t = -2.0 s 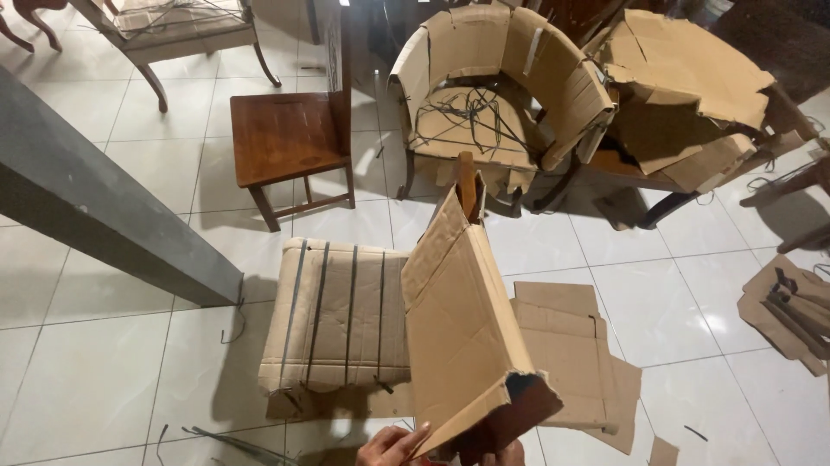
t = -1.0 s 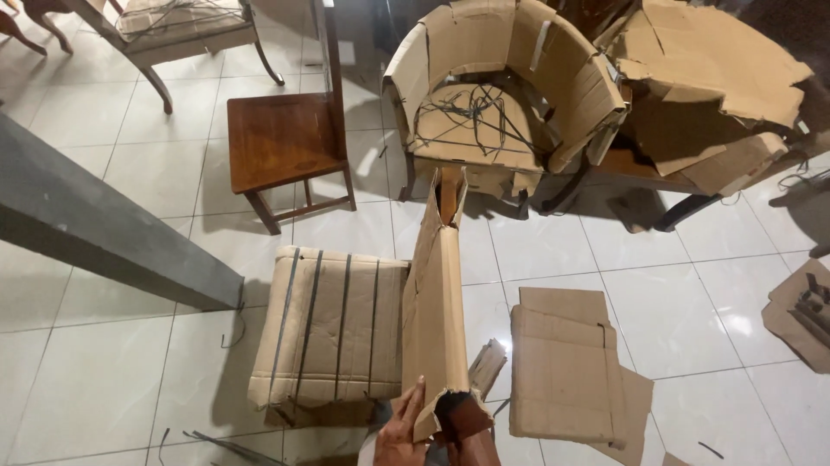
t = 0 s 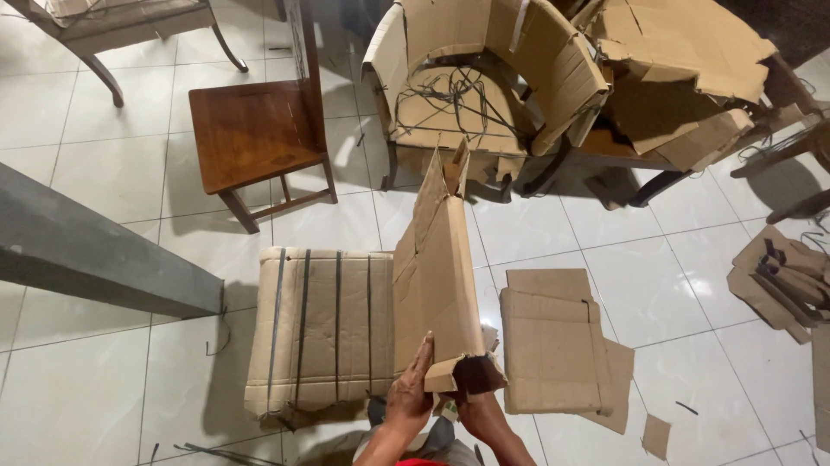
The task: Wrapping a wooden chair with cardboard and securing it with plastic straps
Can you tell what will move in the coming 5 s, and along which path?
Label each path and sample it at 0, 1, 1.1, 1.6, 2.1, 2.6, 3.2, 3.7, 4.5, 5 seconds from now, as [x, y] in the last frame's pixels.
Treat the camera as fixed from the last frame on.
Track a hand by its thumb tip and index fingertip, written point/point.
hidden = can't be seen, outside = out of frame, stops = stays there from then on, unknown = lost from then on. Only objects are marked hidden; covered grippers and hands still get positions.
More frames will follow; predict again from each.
left hand: [431, 391]/[429, 337] [437, 421]/[425, 409] [432, 426]/[415, 399] [443, 432]/[437, 407] [422, 430]/[429, 414] [437, 416]/[437, 374] [445, 408]/[443, 379] [448, 410]/[439, 367] [447, 400]/[436, 381] [446, 396]/[433, 375]
right hand: [457, 395]/[453, 378] [480, 403]/[470, 402] [480, 404]/[471, 402] [476, 406]/[469, 409] [465, 415]/[459, 404] [470, 406]/[475, 398] [467, 397]/[474, 381] [473, 400]/[478, 393] [466, 405]/[469, 388] unknown

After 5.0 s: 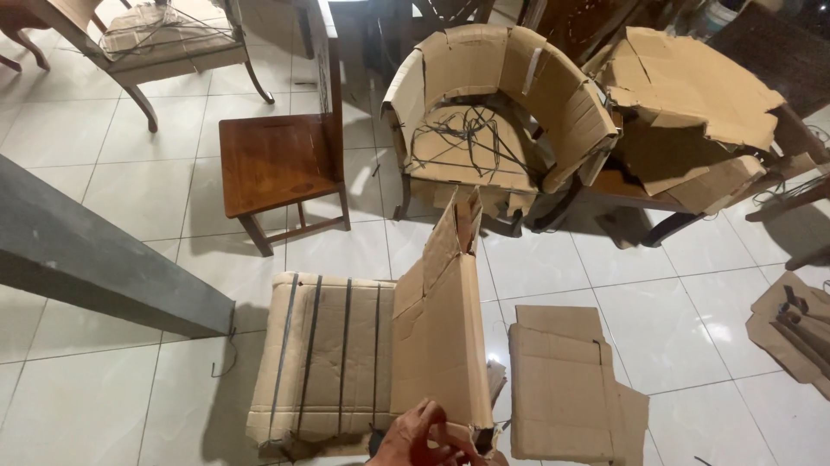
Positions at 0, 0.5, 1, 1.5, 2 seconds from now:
left hand: [452, 445]/[440, 422] [454, 447]/[441, 423] [457, 443]/[438, 416] [469, 410]/[442, 370] [464, 414]/[442, 377]

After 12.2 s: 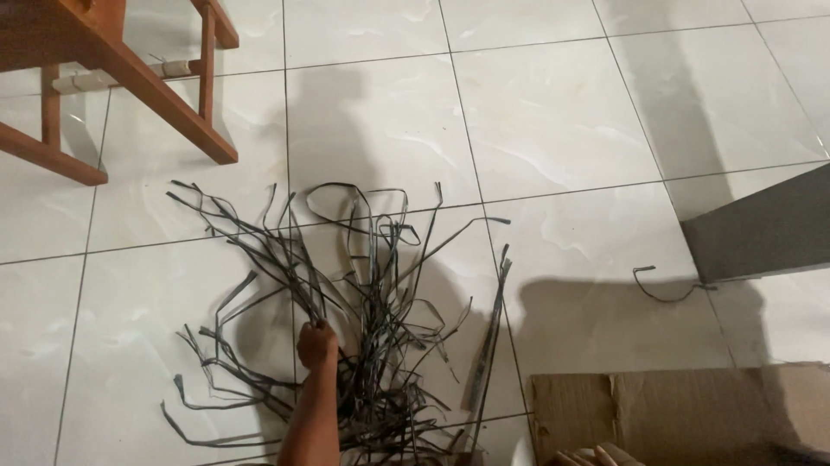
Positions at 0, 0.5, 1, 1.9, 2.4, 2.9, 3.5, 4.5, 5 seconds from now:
bunch of dark plastic straps: [296, 287] [263, 299] [177, 315] hidden hidden hidden hidden hidden outside
left hand: [320, 321]/[319, 329] [268, 288]/[267, 288] [55, 323]/[92, 325] unknown

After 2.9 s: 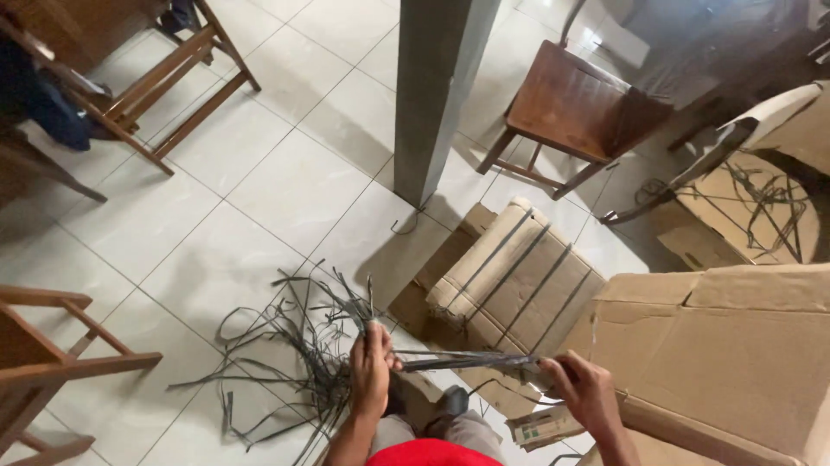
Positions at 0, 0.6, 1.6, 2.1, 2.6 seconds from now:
bunch of dark plastic straps: [434, 359] [552, 354] [594, 287] [531, 299] [532, 303]
left hand: [372, 327]/[390, 343] [532, 333]/[542, 353] [622, 248]/[624, 267] [561, 259]/[560, 265] [551, 257]/[539, 249]
right hand: [546, 366]/[546, 368] [668, 387]/[644, 384] [588, 377]/[601, 372] unknown

